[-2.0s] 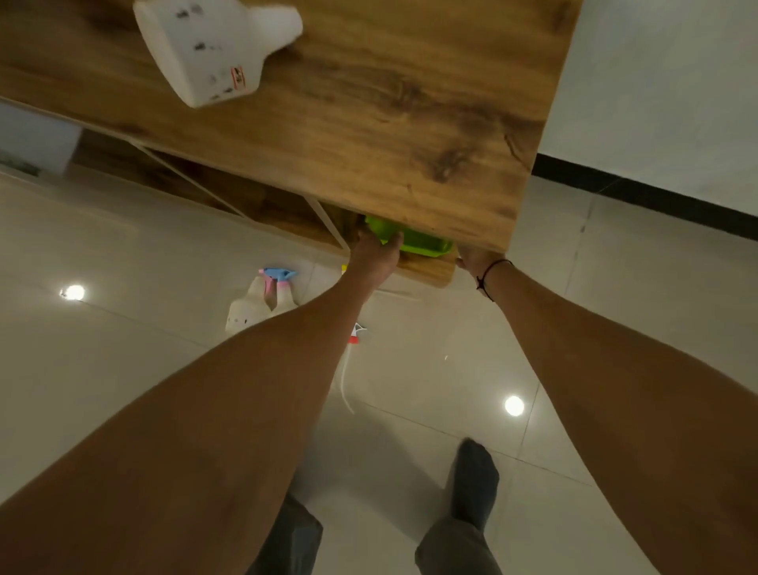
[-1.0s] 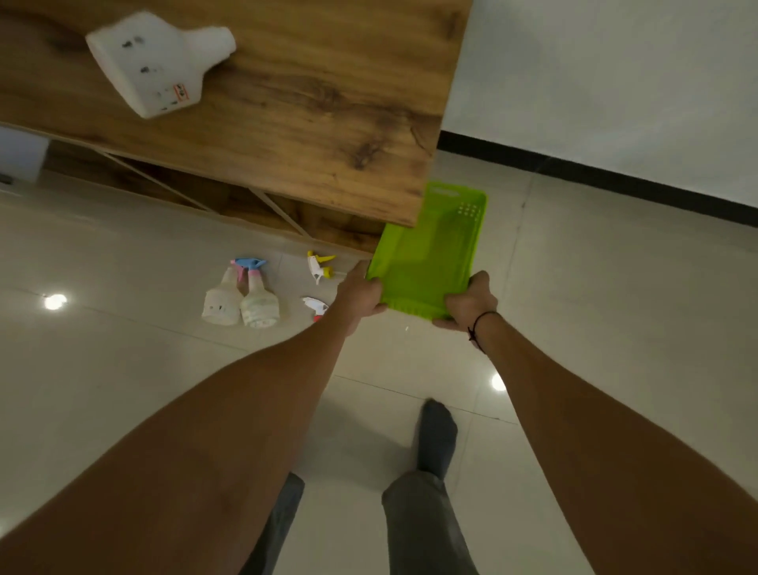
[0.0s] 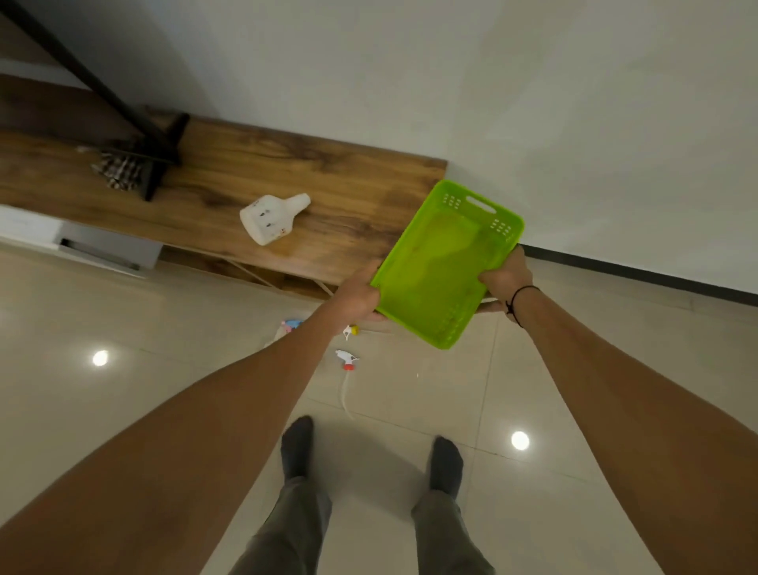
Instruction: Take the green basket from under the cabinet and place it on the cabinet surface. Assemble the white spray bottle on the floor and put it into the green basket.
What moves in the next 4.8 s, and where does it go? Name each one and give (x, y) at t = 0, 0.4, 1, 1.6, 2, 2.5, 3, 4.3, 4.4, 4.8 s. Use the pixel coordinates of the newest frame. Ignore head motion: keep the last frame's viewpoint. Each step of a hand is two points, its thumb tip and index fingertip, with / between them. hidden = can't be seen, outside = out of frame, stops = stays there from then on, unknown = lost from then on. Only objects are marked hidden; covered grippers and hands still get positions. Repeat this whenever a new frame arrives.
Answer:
green plastic basket: (448, 263) (402, 213) (388, 208) (396, 205) stops
white plastic bottle: (270, 218) (270, 218) (270, 218) (279, 212) (272, 211) (273, 289) (294, 342) (322, 360) (325, 362) (322, 375)
left hand: (384, 300)/(395, 267) (335, 259)/(345, 223) (332, 238)/(319, 226) (283, 229)/(253, 191) (280, 224)/(258, 211) (282, 309)/(257, 280) (305, 358)/(283, 331) (329, 384)/(321, 354) (330, 385)/(322, 356) (326, 397)/(320, 370)
right hand: (482, 279)/(491, 258) (425, 209)/(440, 204) (403, 212)/(420, 192) (332, 190)/(343, 164) (264, 197)/(289, 198) (244, 278)/(266, 268) (269, 340)/(288, 320) (346, 364)/(340, 355) (345, 370)/(347, 346) (345, 365)/(348, 361)

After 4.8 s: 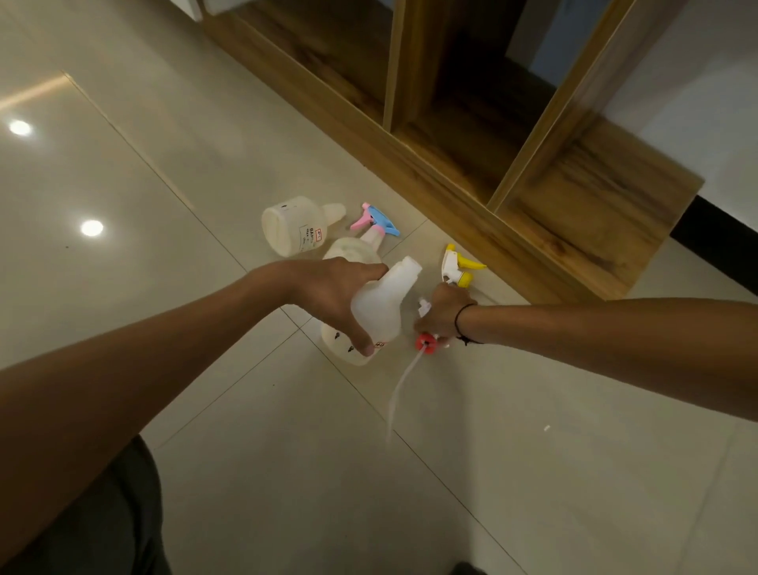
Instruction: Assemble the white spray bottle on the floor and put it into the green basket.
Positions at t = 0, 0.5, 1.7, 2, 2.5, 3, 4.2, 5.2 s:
white plastic bottle: (373, 313) (386, 337) (429, 338) (429, 336) (430, 334) (447, 319) (464, 295) outside
white spray head with red collar: (425, 322) (529, 254) (509, 265) (511, 278) (518, 281) (537, 272) (573, 268) hidden
left hand: (374, 348)/(388, 291) (374, 369)/(412, 311) (423, 374)/(449, 320) (424, 372)/(449, 320) (423, 371)/(456, 316) (438, 359)/(459, 287) (454, 340)/(455, 273) outside
right hand: (420, 324)/(431, 320) (509, 249)/(537, 238) (486, 293)/(495, 272) (488, 314)/(485, 289) (492, 315)/(496, 290) (479, 291)/(496, 301) (521, 275)/(536, 291) unknown

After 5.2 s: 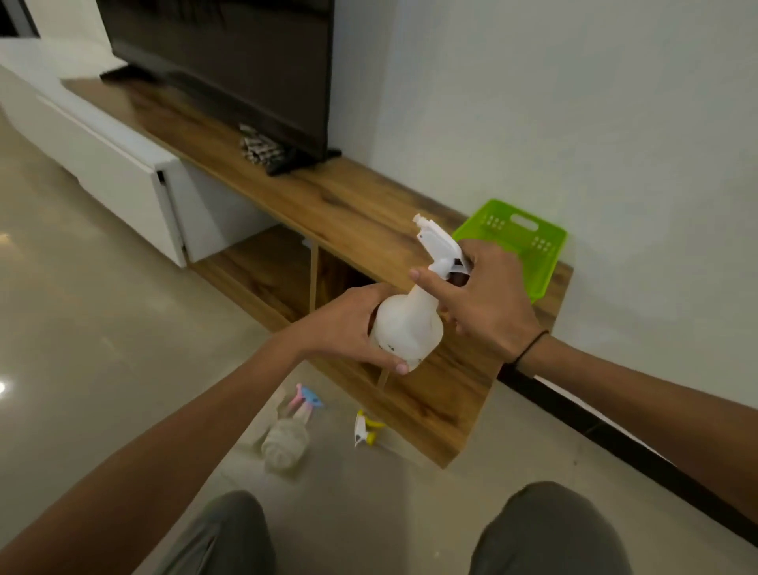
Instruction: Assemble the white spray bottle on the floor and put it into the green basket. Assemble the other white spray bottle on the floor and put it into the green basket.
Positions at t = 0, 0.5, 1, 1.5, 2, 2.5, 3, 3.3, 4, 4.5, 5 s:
white plastic bottle: (407, 326) (496, 188) (511, 215) (501, 229) (506, 221) stops
white spray head with red collar: (441, 247) (530, 62) (540, 148) (529, 172) stops
spray bottle with blue and pink head: (288, 436) (288, 436) (288, 436) (288, 436) (288, 436) (288, 436) (288, 436) (288, 436) (298, 432) (336, 336) (458, 193)
left hand: (410, 365)/(414, 300) (507, 214)/(494, 160) (505, 237)/(487, 199) (494, 238)/(473, 213) (480, 222)/(462, 206) (440, 227)/(430, 222) (356, 328)/(350, 327) (322, 396)/(309, 389) (309, 435)/(290, 417) (331, 369)/(318, 326) (449, 234)/(432, 188)
right hand: (413, 263)/(447, 277) (508, 79)/(549, 106) (524, 160)/(549, 165) (512, 185)/(531, 190) (518, 180)/(570, 166) (470, 180)/(488, 177) (370, 288)/(381, 289) (328, 367)/(339, 369) (312, 418)/(329, 432) (305, 337)/(341, 317) (424, 209)/(458, 185)

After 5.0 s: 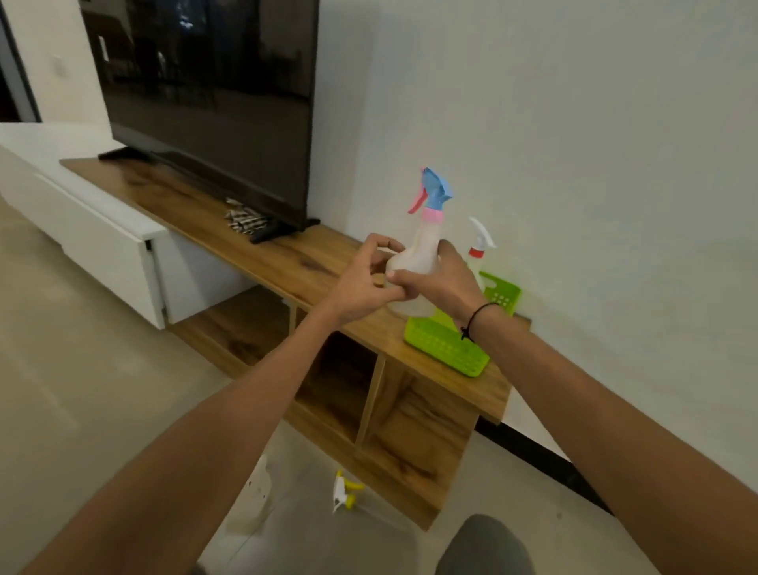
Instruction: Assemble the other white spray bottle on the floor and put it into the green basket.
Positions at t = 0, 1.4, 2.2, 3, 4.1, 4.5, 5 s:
spray bottle with blue and pink head: (418, 261) (488, 300) (492, 302) (492, 302) hidden hidden hidden
white plastic bottle: (252, 492) (252, 492) (252, 492) (252, 492) (275, 453) (279, 460) (264, 469)
yellow and white spray head: (343, 491) (343, 491) (343, 491) (343, 491) (343, 491) (343, 491) (325, 439)
left hand: (412, 296)/(396, 256) (480, 325)/(473, 286) (404, 299)/(391, 295) (285, 388)/(279, 391) (287, 450)/(277, 463) (293, 457)/(277, 459) (281, 479)/(267, 467)
right hand: (388, 275)/(418, 254) (463, 311)/(504, 298) (427, 286)/(442, 294) (291, 389)/(306, 383) (275, 480)/(291, 451) (322, 473)/(320, 469) (316, 485)/(315, 452)

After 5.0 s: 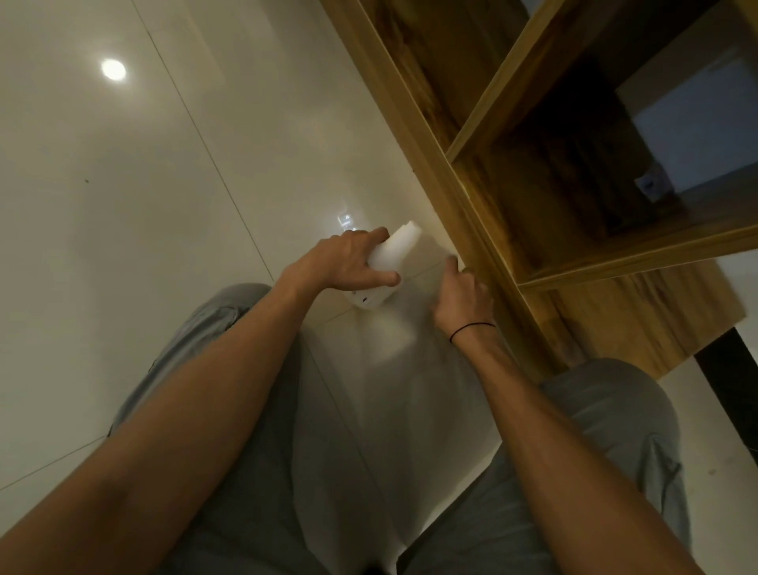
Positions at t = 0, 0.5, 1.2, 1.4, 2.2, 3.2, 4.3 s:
white plastic bottle: (381, 268) (366, 259) (375, 254) (379, 252) (386, 257) (379, 229) (395, 214)
yellow and white spray head: (483, 262) (509, 158) (490, 172) (438, 195) (431, 213) (461, 197) (495, 188)
left hand: (397, 276)/(382, 247) (373, 279)/(380, 238) (380, 275)/(385, 237) (385, 272)/(387, 235) (399, 265)/(396, 245) (341, 183)/(365, 226) (379, 221)/(387, 191)
right hand: (437, 301)/(449, 259) (480, 172)/(531, 143) (460, 182)/(512, 156) (417, 222)/(459, 182) (409, 244)/(441, 207) (422, 223)/(435, 212) (454, 205)/(465, 193)

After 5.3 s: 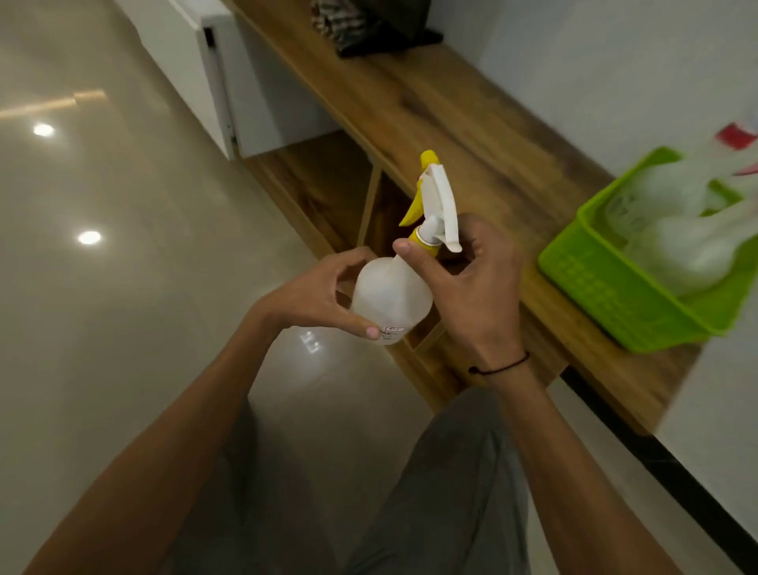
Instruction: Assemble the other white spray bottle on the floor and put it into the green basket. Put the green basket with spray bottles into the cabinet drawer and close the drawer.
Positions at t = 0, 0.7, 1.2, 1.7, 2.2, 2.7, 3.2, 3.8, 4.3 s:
green plastic basket: (646, 261) (646, 261) (646, 261) (657, 271) (661, 266) (608, 261) (451, 94) outside outside
white plastic bottle: (661, 194) (661, 194) (661, 194) (661, 194) (669, 186) (583, 174) (451, 44) outside outside
white spray head with red collar: (737, 135) (737, 135) (737, 135) (737, 135) outside (691, 49) outside outside outside
spray bottle with blue and pink head: (689, 249) (689, 249) (689, 249) (689, 249) (714, 240) (671, 230) (497, 73) outside outside
white plastic bottle: (392, 296) (753, 175) (626, 233) (614, 233) (615, 232) (577, 248) (423, 135) outside outside
yellow and white spray head: (434, 203) outside (706, 140) (686, 134) (680, 131) (647, 151) (435, 21) outside outside
left hand: (381, 326)/(388, 266) (733, 222)/(711, 167) (589, 217)/(608, 169) (594, 207)/(603, 209) (601, 221)/(630, 215) (547, 220)/(572, 180) (371, 95)/(398, 47) outside outside
right hand: (403, 234)/(424, 230) outside (671, 189)/(705, 199) outside (709, 271)/(708, 254) (672, 270)/(651, 238) (516, 122)/(502, 86) outside outside

